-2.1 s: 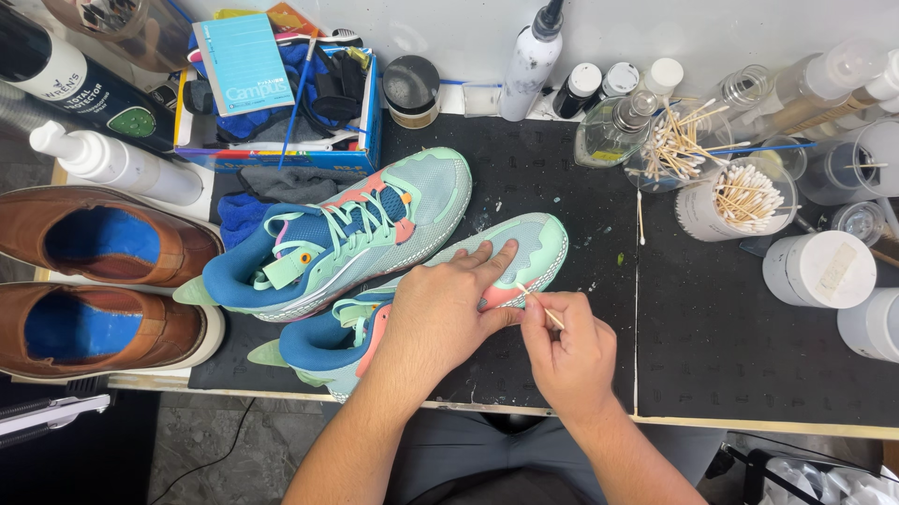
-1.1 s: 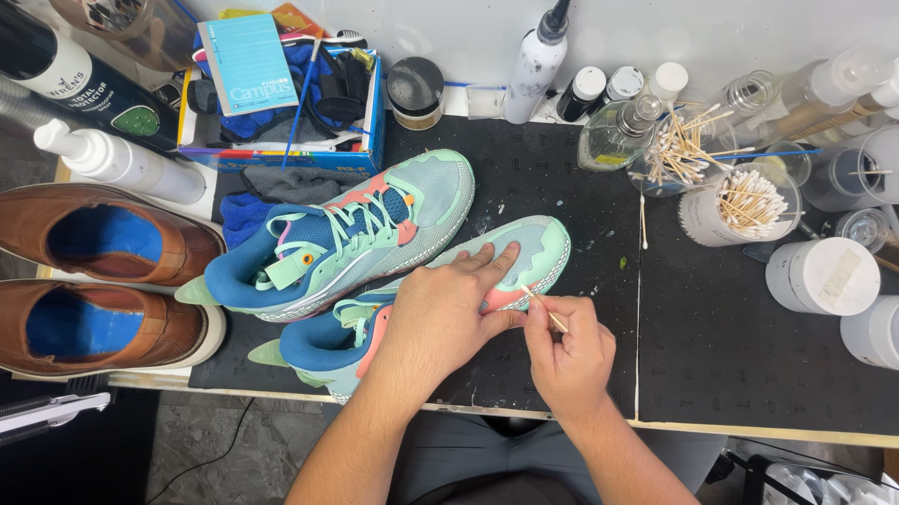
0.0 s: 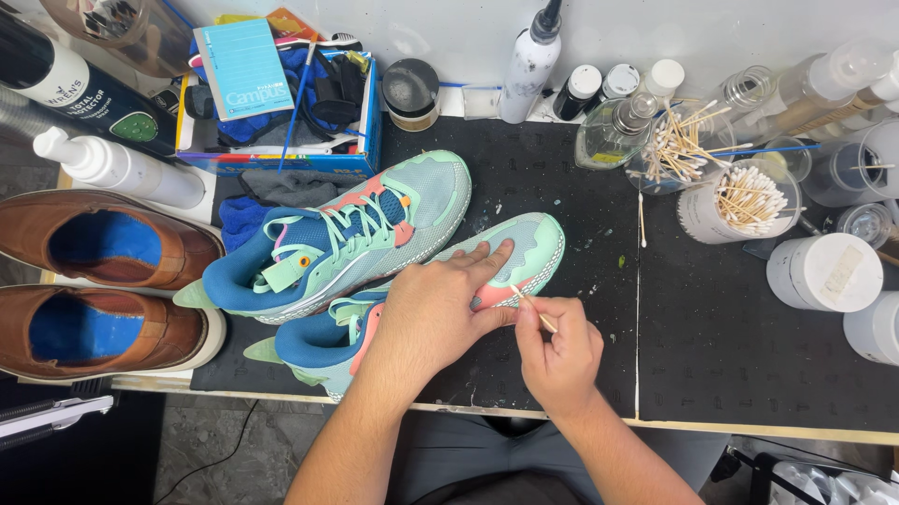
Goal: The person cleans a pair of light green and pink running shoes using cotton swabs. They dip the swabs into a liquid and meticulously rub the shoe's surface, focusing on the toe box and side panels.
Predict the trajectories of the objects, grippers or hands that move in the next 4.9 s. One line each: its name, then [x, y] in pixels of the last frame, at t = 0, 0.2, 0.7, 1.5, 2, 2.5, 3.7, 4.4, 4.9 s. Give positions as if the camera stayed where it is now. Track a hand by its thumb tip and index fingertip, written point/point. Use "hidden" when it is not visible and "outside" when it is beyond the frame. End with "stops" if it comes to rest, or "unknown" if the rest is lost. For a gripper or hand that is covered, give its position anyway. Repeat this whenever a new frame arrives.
light green and pink running shoe: [409, 303] [409, 303] [409, 303] [428, 316] [451, 324] [460, 324] [501, 291] [512, 300] [514, 298]
wooden cotton swab: [534, 309] [534, 307] [531, 304] [641, 270] [639, 273] [639, 276] [745, 282] [760, 298] [715, 267]
left hand: [522, 320]/[509, 241] [521, 321]/[510, 242] [521, 321]/[510, 241] [537, 305]/[488, 217] [531, 303]/[540, 278] [316, 320]/[316, 307] [260, 303]/[369, 279] [266, 313]/[373, 282] [301, 313]/[389, 294]
right hand: [527, 302]/[536, 302] [528, 299]/[537, 299] [524, 296]/[532, 296] [624, 271]/[623, 278] [602, 291]/[622, 289] [624, 284]/[616, 290] [661, 330]/[705, 299] [670, 340]/[719, 312] [656, 273]/[684, 277]

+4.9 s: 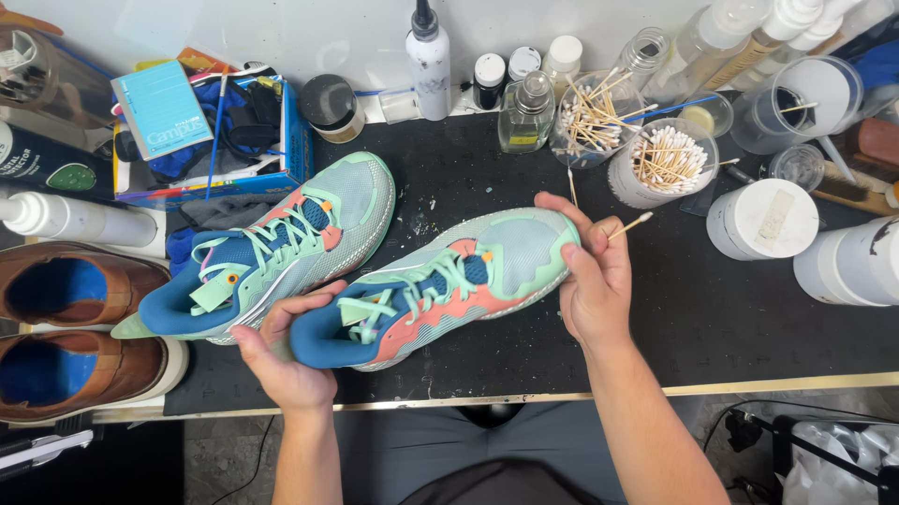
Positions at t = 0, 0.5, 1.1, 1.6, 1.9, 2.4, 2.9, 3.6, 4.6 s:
light green and pink running shoe: [435, 290] [435, 286] [465, 282] [467, 269] [459, 263] [453, 282] [452, 282] [458, 288] [456, 289]
wooden cotton swab: [620, 231] [596, 224] [639, 234] [640, 230] [572, 245] [447, 273] [438, 288] stops
left hand: [227, 332]/[324, 305] [317, 377]/[334, 298] [400, 338]/[346, 273] [403, 312]/[381, 271] [417, 319]/[391, 281] [404, 317]/[385, 285] [406, 325]/[389, 291] [410, 330]/[396, 294] [411, 331]/[398, 292]
right hand: [567, 246]/[595, 246] [537, 245]/[575, 236] [583, 242]/[612, 235] [596, 234]/[609, 229] [549, 287]/[543, 279] [441, 275]/[436, 265] [442, 292]/[437, 279] [445, 290]/[436, 282] [441, 295]/[430, 285]

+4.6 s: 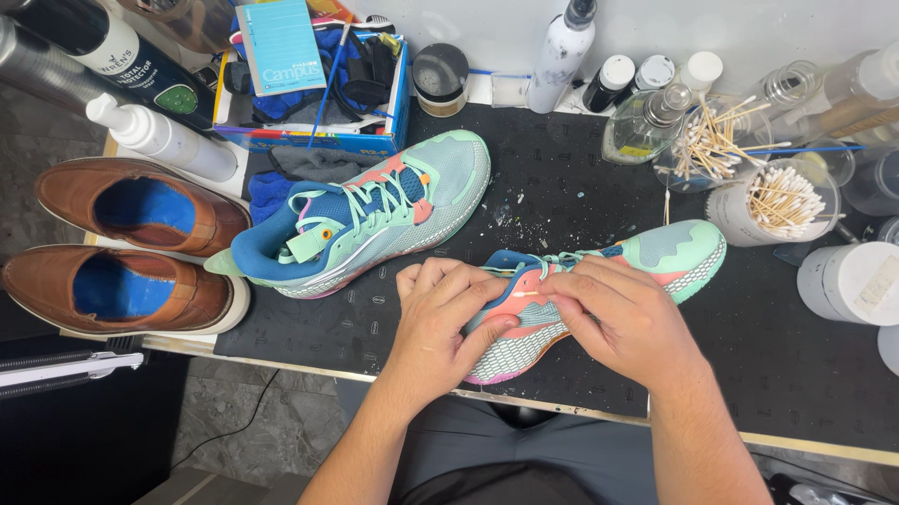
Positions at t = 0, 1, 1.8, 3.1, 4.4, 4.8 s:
light green and pink running shoe: [573, 295] [559, 315] [546, 358] [541, 362] [542, 364] [551, 343]
wooden cotton swab: [552, 293] [696, 236] [604, 280] [584, 299] [585, 304] [608, 296]
left hand: [517, 328]/[509, 285] [489, 269]/[514, 242] [555, 331]/[546, 278] [549, 335]/[545, 278] [549, 338]/[548, 279] [542, 299]/[531, 263]
right hand: [555, 297]/[548, 285] [691, 237]/[682, 229] [603, 281]/[601, 279] [576, 297]/[575, 293] [576, 304]/[581, 302] [612, 293]/[602, 303]

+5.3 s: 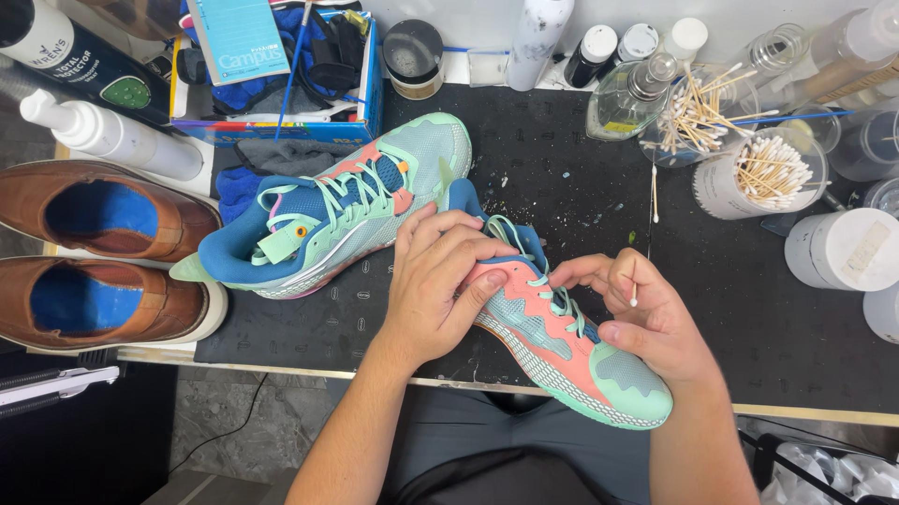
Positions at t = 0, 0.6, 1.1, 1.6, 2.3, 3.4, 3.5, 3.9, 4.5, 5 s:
light green and pink running shoe: [541, 317] [541, 321] [540, 323] [537, 340] [548, 337] stops
wooden cotton swab: [634, 288] [633, 291] [634, 293] [604, 286] [715, 89] [710, 110] [717, 137] [591, 278] [584, 276] [581, 280]
left hand: [505, 280]/[506, 253] [507, 282]/[507, 257] [508, 285]/[508, 258] [521, 293]/[508, 271] [547, 308]/[528, 260] [548, 300]/[533, 249] stops
right hand: [601, 331]/[628, 299] [599, 330]/[625, 301] [599, 330]/[627, 303] [628, 271]/[612, 286] [711, 88]/[729, 97] [701, 102]/[718, 118] [700, 126]/[720, 138] [586, 278]/[612, 276] [578, 278]/[605, 276] [573, 278]/[600, 279]

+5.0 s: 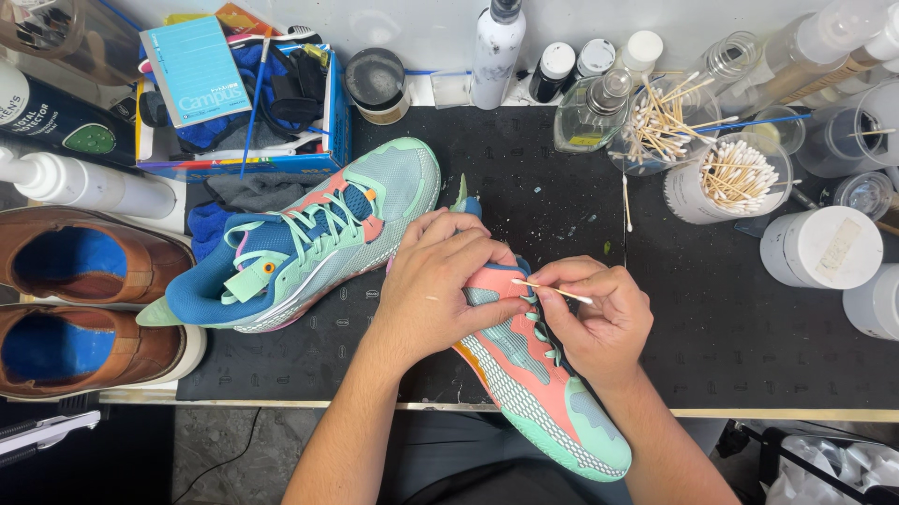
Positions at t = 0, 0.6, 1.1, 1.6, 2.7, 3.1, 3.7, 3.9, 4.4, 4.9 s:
light green and pink running shoe: [521, 352] [522, 352] [521, 355] [517, 358] [517, 359] [522, 354] [523, 344] [526, 343] [526, 308] [533, 314]
wooden cotton swab: [552, 290] [551, 287] [552, 289] [546, 308] [543, 315] [542, 304] [557, 312] [595, 300] [678, 263] [715, 284]
left hand: [521, 314]/[504, 264] [522, 318]/[501, 263] [521, 338]/[502, 264] [516, 339]/[502, 267] [516, 340]/[507, 270] [519, 335]/[502, 261] [504, 269]/[501, 256] [506, 274]/[501, 256] [481, 266]/[477, 233] [473, 294]/[457, 252]
right hand: [545, 289]/[570, 288] [547, 290]/[571, 287] [543, 289]/[567, 289] [533, 305]/[558, 303] [530, 315]/[557, 312] [534, 304]/[555, 301] [551, 313]/[571, 306] [592, 306]/[611, 294] [664, 277]/[678, 250] [707, 285]/[719, 277]

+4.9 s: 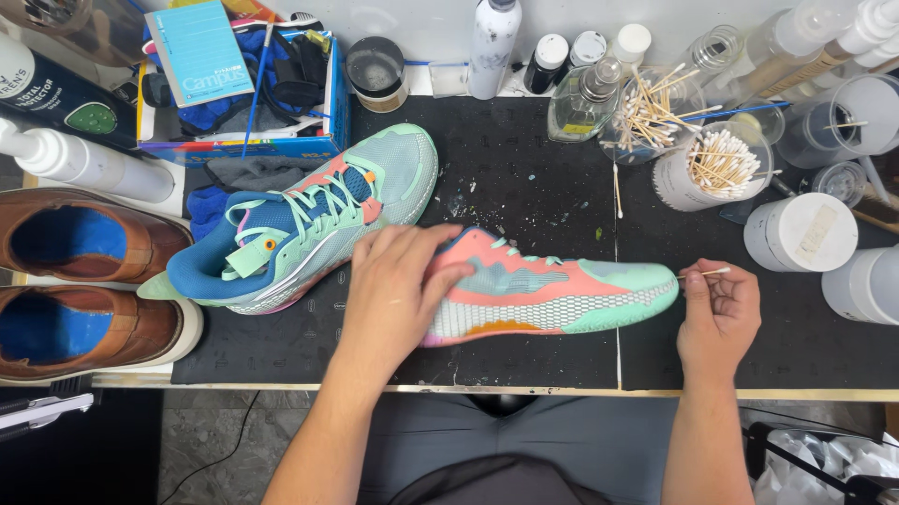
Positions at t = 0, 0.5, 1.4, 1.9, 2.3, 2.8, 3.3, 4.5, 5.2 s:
light green and pink running shoe: [527, 293] [470, 288] [439, 237] [475, 233] stops
wooden cotton swab: [702, 274] [686, 246] hidden hidden hidden hidden hidden hidden hidden
bunch of wooden cotton swabs: hidden hidden hidden hidden hidden [731, 161] [723, 169] [783, 218] [657, 215]
left hand: [468, 273]/[452, 233] [420, 323]/[390, 317] [418, 322]/[388, 293] [479, 354]/[434, 282] [480, 353]/[441, 286] [478, 345]/[441, 281] stops
right hand: [694, 274]/[706, 267] [681, 248]/[696, 253] [590, 247]/[597, 245] [746, 192]/[753, 190] [749, 177]/[758, 158] [722, 177]/[735, 152] [718, 172]/[723, 152] [830, 230]/[854, 220] [680, 206]/[691, 201]

